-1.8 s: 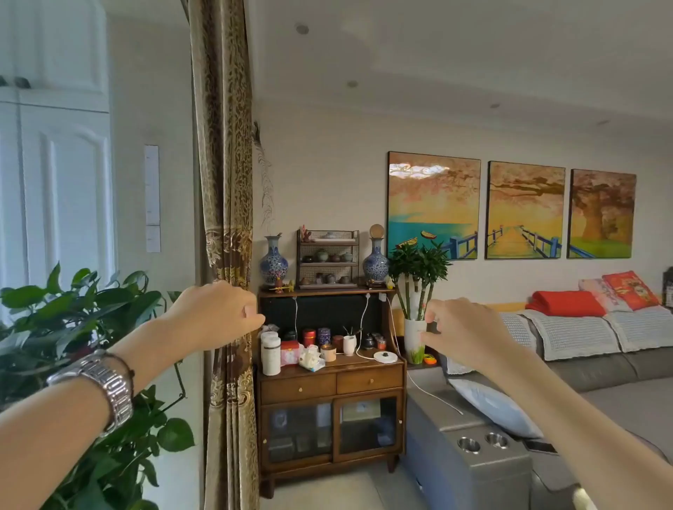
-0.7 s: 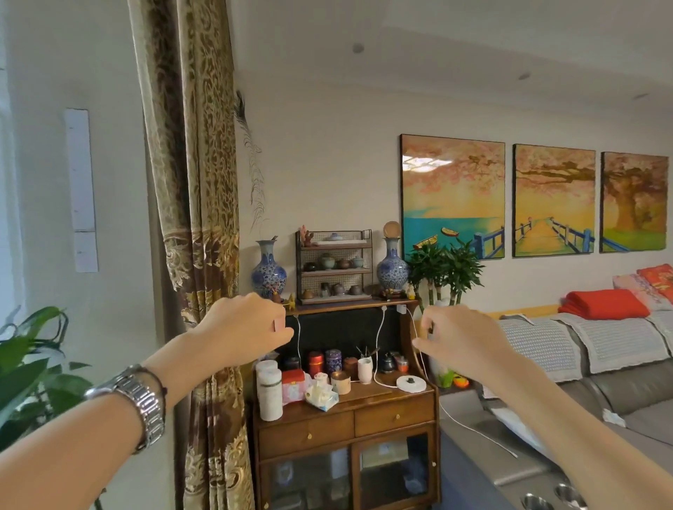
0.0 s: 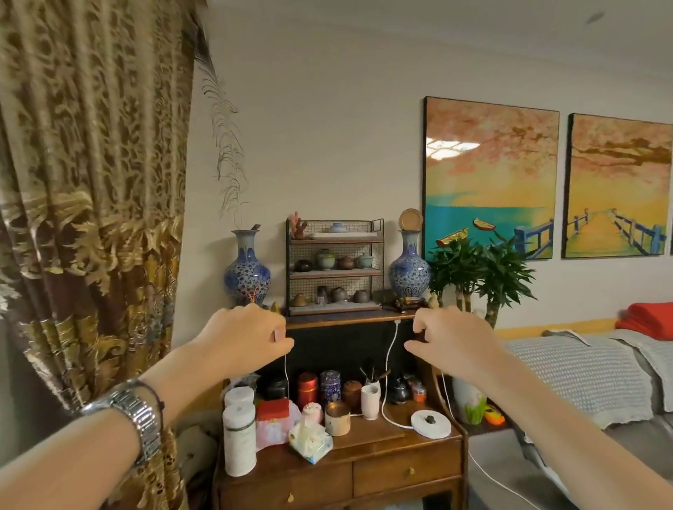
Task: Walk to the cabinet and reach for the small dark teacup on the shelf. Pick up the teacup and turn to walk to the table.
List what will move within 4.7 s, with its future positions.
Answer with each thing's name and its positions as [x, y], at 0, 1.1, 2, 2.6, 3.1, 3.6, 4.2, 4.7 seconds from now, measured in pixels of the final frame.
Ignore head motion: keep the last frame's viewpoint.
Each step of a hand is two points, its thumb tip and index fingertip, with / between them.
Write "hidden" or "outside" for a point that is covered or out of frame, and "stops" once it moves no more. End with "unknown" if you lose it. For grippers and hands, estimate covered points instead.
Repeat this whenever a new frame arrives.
small dark glazed teacup: [303, 265] [303, 265] [303, 265] [303, 265] [306, 264] [307, 260] [318, 261] [323, 262]
left hand: [295, 333]/[283, 341] [316, 292]/[309, 296] [312, 266]/[308, 259] [313, 270]/[302, 258] [314, 268]/[306, 259] [316, 265]/[306, 252] [326, 262]/[316, 251] [329, 265]/[320, 255]
right hand: [402, 333]/[411, 323] [349, 291]/[354, 287] [325, 274]/[325, 269] [326, 275]/[326, 272] [326, 274]/[325, 271] [326, 274]/[326, 270] [328, 276]/[328, 269] [327, 273]/[331, 266]

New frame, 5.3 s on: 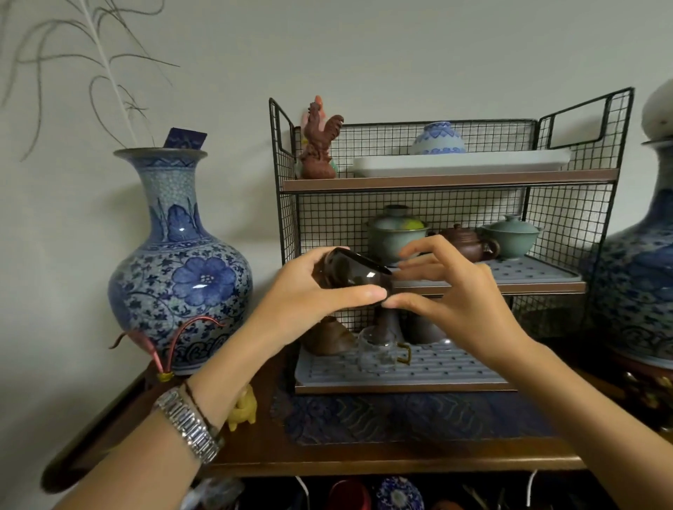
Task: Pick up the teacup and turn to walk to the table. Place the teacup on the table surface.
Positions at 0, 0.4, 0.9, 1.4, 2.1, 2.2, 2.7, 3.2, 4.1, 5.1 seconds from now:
small dark glazed teacup: [355, 273] [342, 283] [346, 286] [404, 288] hidden hidden hidden hidden hidden hidden
left hand: [382, 294]/[368, 262] [366, 305]/[345, 262] [371, 308]/[351, 260] [438, 319]/[410, 254] unknown
right hand: [383, 304]/[398, 258] [368, 308]/[383, 255] [379, 306]/[389, 258] [505, 322]/[512, 292] unknown

